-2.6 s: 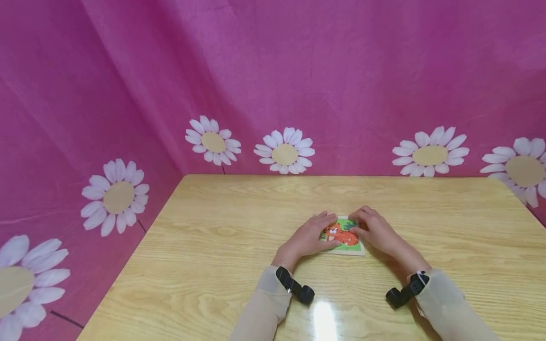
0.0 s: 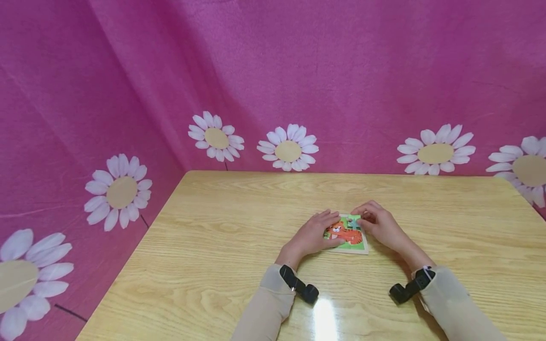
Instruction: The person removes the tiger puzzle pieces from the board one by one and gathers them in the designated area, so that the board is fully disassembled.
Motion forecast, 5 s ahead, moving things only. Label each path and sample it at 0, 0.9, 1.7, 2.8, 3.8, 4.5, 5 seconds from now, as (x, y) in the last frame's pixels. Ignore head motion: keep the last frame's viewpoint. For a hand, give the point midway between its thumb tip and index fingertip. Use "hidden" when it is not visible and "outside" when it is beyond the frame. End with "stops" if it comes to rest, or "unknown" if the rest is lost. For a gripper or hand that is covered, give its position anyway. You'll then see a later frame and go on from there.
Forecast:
green puzzle piece with leaves: (353, 223) (356, 222) (367, 222) (385, 222) (387, 222) stops
right hand: (355, 215) (357, 214) (367, 214) (384, 215) stops

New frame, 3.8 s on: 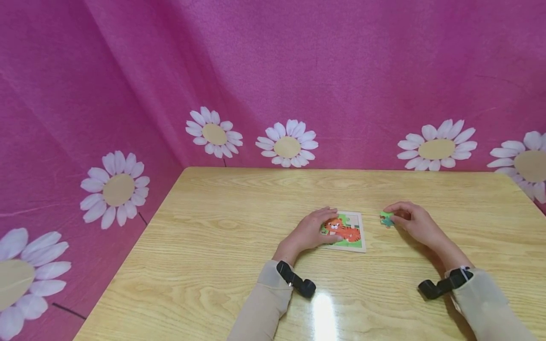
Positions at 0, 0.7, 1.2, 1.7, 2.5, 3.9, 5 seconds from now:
right hand: (386, 212) (385, 213) (382, 211) (366, 217) (352, 225) stops

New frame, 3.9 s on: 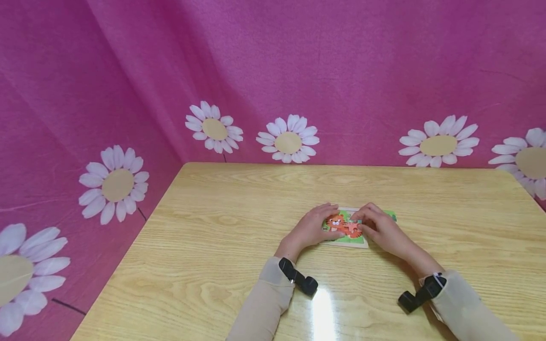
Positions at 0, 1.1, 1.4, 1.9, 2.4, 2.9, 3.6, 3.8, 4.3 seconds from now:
orange tiger-back puzzle piece: (354, 226) (354, 227) (354, 226) (353, 226) (355, 226) (357, 224) (369, 222) (373, 222) (384, 221)
right hand: (354, 220) (355, 221) (355, 221) (353, 222) (355, 219) (357, 218) (370, 216) (374, 216) (385, 215)

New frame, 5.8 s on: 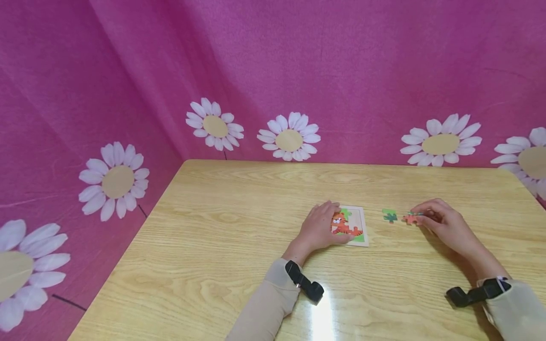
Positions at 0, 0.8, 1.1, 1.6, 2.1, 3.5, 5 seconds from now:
right hand: (411, 212) (410, 210) (409, 209) (408, 208) (410, 206) (362, 228) (358, 231)

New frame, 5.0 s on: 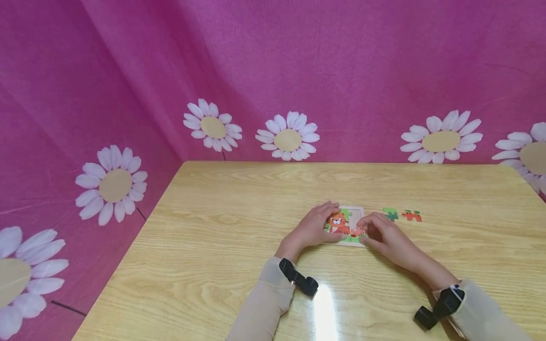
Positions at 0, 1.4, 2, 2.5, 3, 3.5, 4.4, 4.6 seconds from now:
orange and green corner puzzle piece: (358, 235) (362, 229) (373, 227) (385, 227) (399, 225) (413, 223) (432, 221) (436, 221)
right hand: (358, 230) (362, 222) (372, 220) (384, 219) (399, 216) (414, 215) (433, 212) (436, 211)

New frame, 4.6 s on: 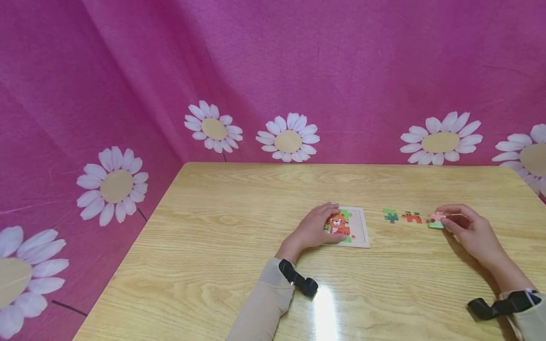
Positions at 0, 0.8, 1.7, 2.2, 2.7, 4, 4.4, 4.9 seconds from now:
right hand: (436, 211) (440, 210) (437, 209) (435, 210) (435, 209) (382, 209) (364, 210) (351, 211)

